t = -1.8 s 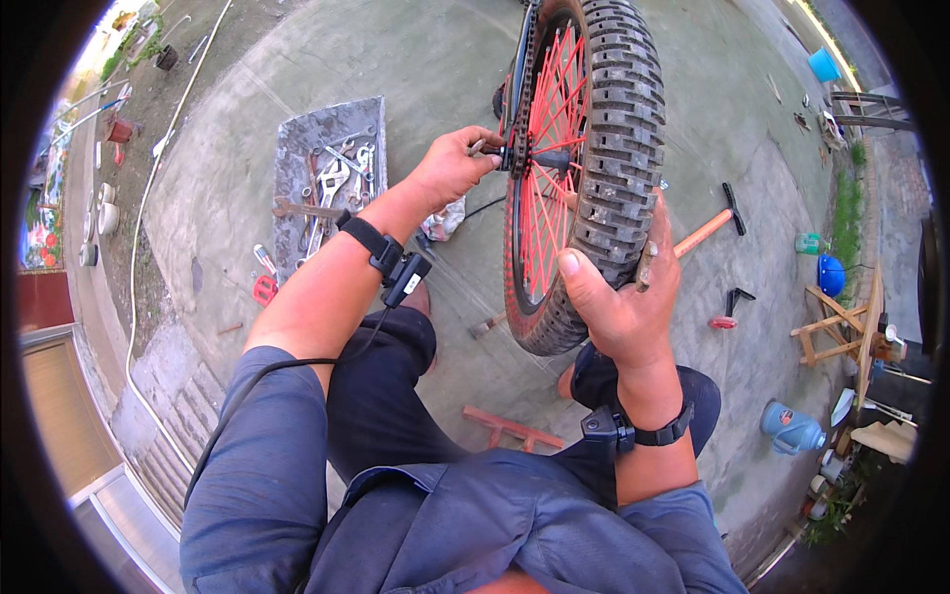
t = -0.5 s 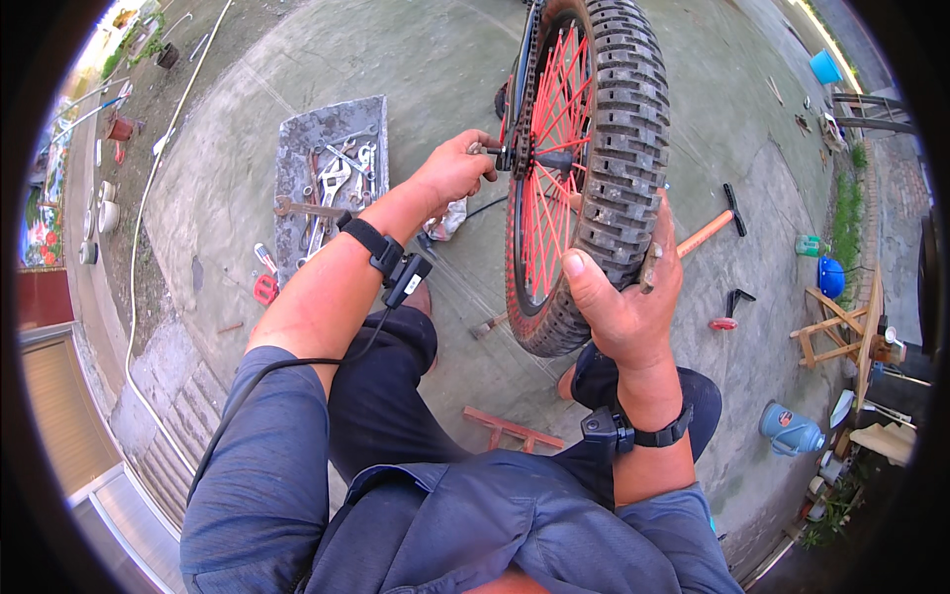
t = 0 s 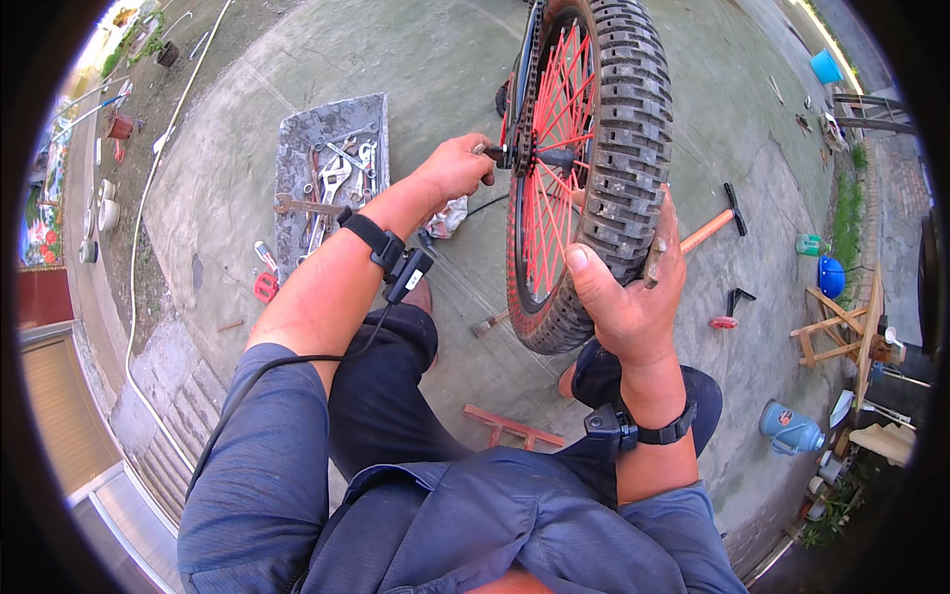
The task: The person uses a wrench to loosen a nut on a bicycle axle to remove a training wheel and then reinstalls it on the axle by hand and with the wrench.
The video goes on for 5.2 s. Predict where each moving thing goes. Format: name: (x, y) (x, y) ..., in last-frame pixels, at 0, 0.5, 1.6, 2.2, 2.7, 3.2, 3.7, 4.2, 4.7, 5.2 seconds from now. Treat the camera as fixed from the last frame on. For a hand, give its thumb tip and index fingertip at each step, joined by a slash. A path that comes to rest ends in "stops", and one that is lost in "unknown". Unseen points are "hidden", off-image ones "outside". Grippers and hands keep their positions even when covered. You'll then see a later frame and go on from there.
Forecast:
silver open-end wrench: (479, 148) (478, 148) (478, 148) (477, 146) (452, 131) (392, 198) (455, 348) (588, 417) (641, 377) (649, 389)
dark steel wrench: (655, 261) (654, 261) (655, 261) (656, 257) (653, 259) (640, 227) (643, 301) (607, 391) (636, 368) (616, 356)
left hand: (488, 168)/(497, 149) (486, 168)/(499, 148) (483, 172)/(498, 148) (482, 169)/(498, 146) (460, 149)/(473, 141) (417, 189)/(428, 187) (485, 333)/(482, 321) (617, 410)/(618, 399) (619, 404)/(637, 378) (614, 379)/(603, 371)
right hand: (577, 247)/(617, 179) (577, 247)/(613, 183) (574, 243)/(616, 177) (573, 247)/(623, 168) (577, 243)/(613, 177) (581, 228)/(628, 165) (608, 305)/(626, 272) (622, 350)/(594, 339) (672, 346)/(653, 346) (683, 351)/(659, 347)

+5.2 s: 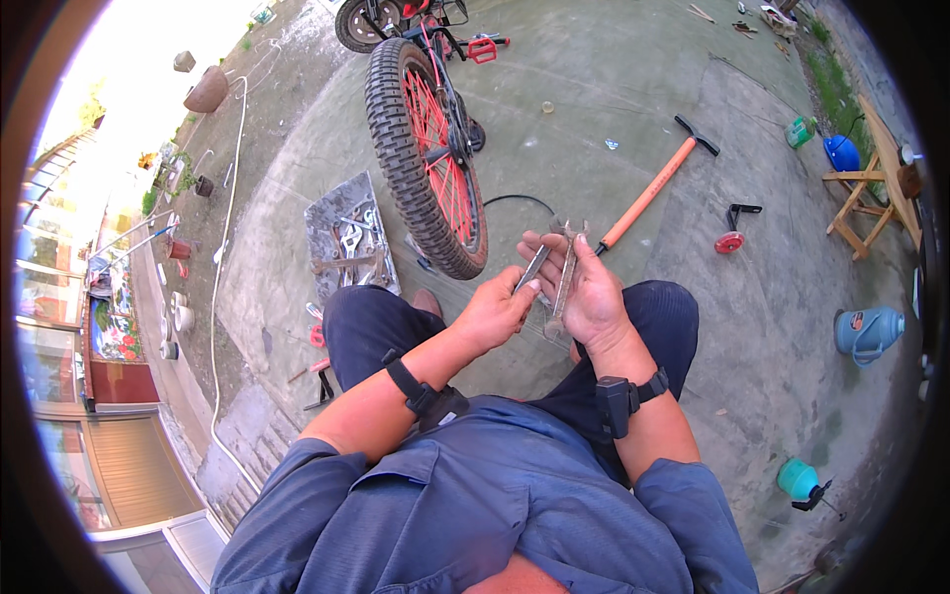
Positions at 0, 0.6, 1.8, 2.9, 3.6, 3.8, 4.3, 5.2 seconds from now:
silver open-end wrench: (564, 282) (529, 194) (496, 182) (488, 184) (478, 171) (477, 163) (479, 166) (504, 182)
dark steel wrench: (531, 269) (333, 262) (341, 257) (344, 255) (379, 209) (392, 201) (374, 167) (364, 163)
left hand: (535, 287)/(530, 287) (336, 281)/(333, 287) (335, 278)/(332, 282) (342, 269)/(337, 272) (432, 231)/(403, 222) (450, 225)/(413, 210) (433, 194)/(406, 188) (424, 198)/(398, 178)
right hand: (583, 237)/(546, 238) (528, 197)/(524, 191) (481, 158)/(482, 165) (482, 163)/(471, 163) (480, 170)/(475, 179) (474, 165)/(470, 177) (471, 170)/(462, 176) (499, 185)/(517, 190)

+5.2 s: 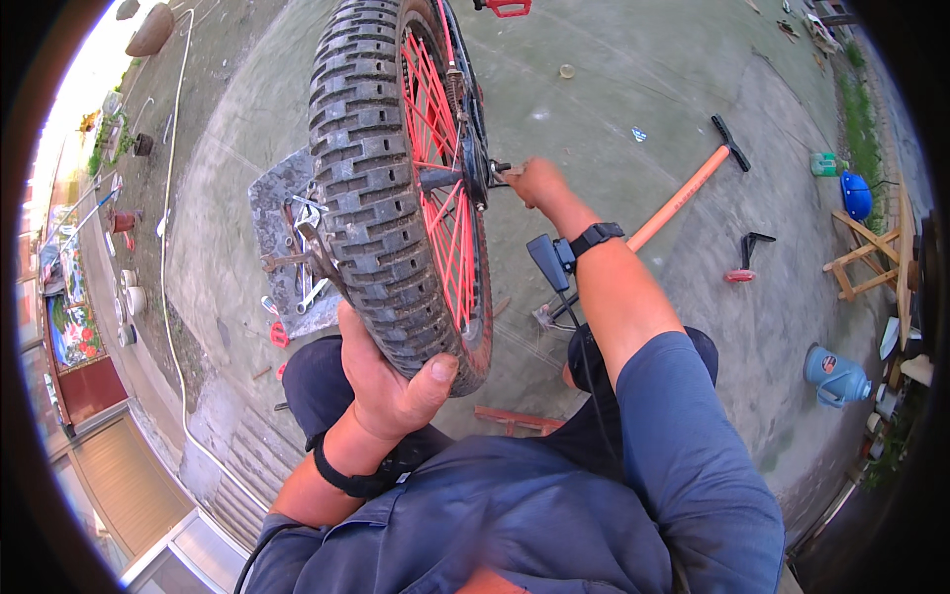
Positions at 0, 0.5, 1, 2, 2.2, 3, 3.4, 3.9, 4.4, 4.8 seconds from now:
silver open-end wrench: (508, 174) (518, 120) (578, 170) (557, 229) (556, 227) (553, 236) (547, 233) (542, 230) (540, 239) (493, 197)
dark steel wrench: (327, 261) (331, 279) (348, 269) (344, 260) (341, 259) (341, 259) (342, 258) (338, 257) (330, 269) (296, 236)
left hand: (453, 365)/(387, 268) (458, 378)/(389, 278) (464, 363)/(405, 281) (464, 358)/(404, 281) (462, 358)/(402, 279) (461, 354)/(402, 277) (462, 355)/(405, 276) (457, 358)/(401, 267) (446, 365)/(380, 263) (414, 350)/(355, 252)
right hand: (501, 178)/(523, 185) (530, 100)/(514, 77) (517, 81)/(517, 81) (493, 156)/(502, 170) (491, 158)/(503, 172) (493, 154)/(499, 169) (494, 161)/(495, 164) (494, 153)/(494, 159) (489, 155)/(490, 162) (474, 156)/(479, 166)

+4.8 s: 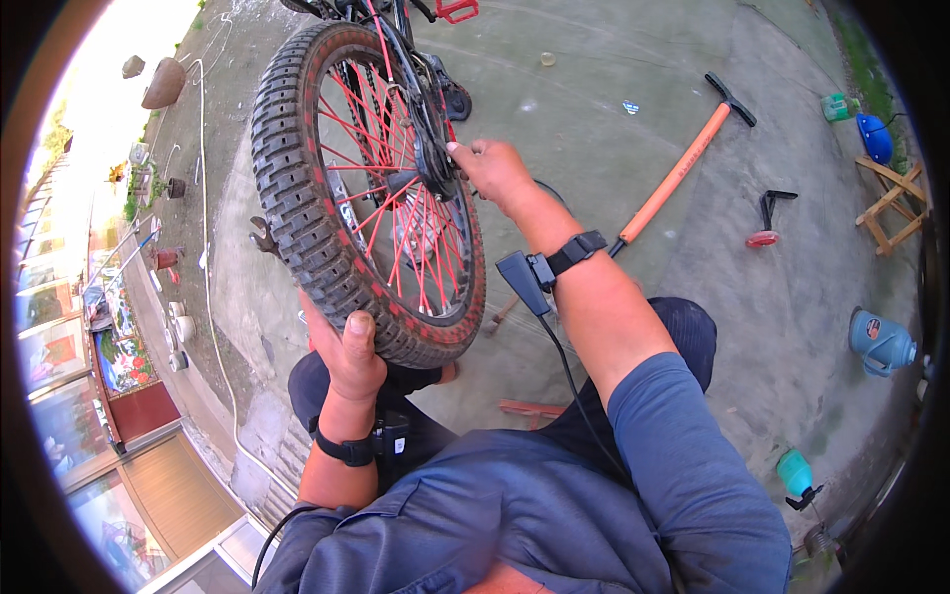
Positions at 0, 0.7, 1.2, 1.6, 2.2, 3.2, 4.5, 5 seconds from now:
silver open-end wrench: (477, 190) hidden hidden hidden hidden hidden hidden (516, 227)
left hand: (354, 319)/(325, 249) (342, 312)/(324, 250) stops

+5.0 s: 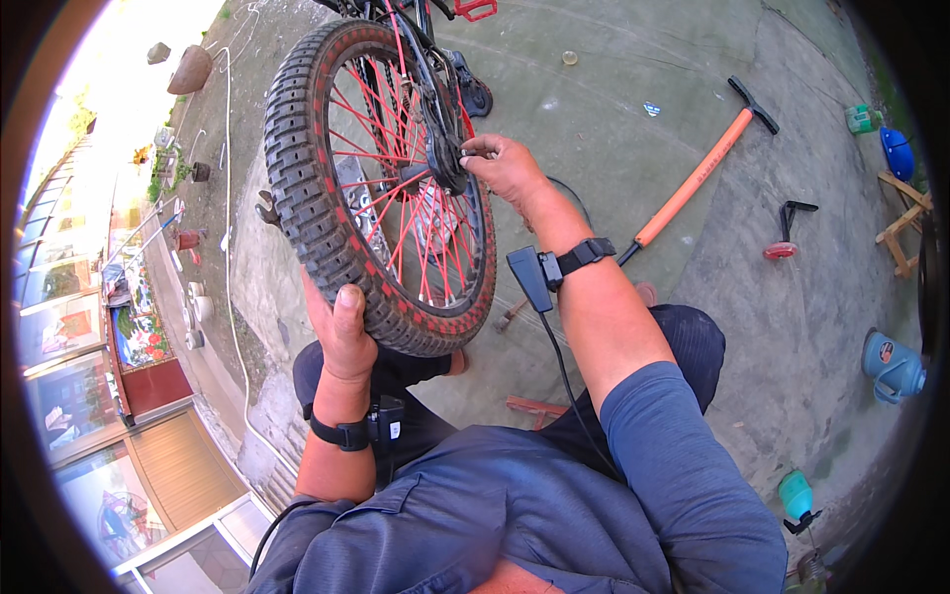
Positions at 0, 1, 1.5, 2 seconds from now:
bicycle with red spokes: (387, 169) (384, 176) (365, 186) (359, 196)
dark steel wrench: (270, 212) (273, 205) (290, 219) (304, 234)
left hand: (342, 290)/(331, 229) (342, 277)/(345, 238) (370, 301)/(357, 238) (389, 314)/(365, 248)
right hand: (461, 162)/(464, 147) (461, 174)/(469, 149) (465, 170)/(475, 148) (472, 175)/(478, 162)

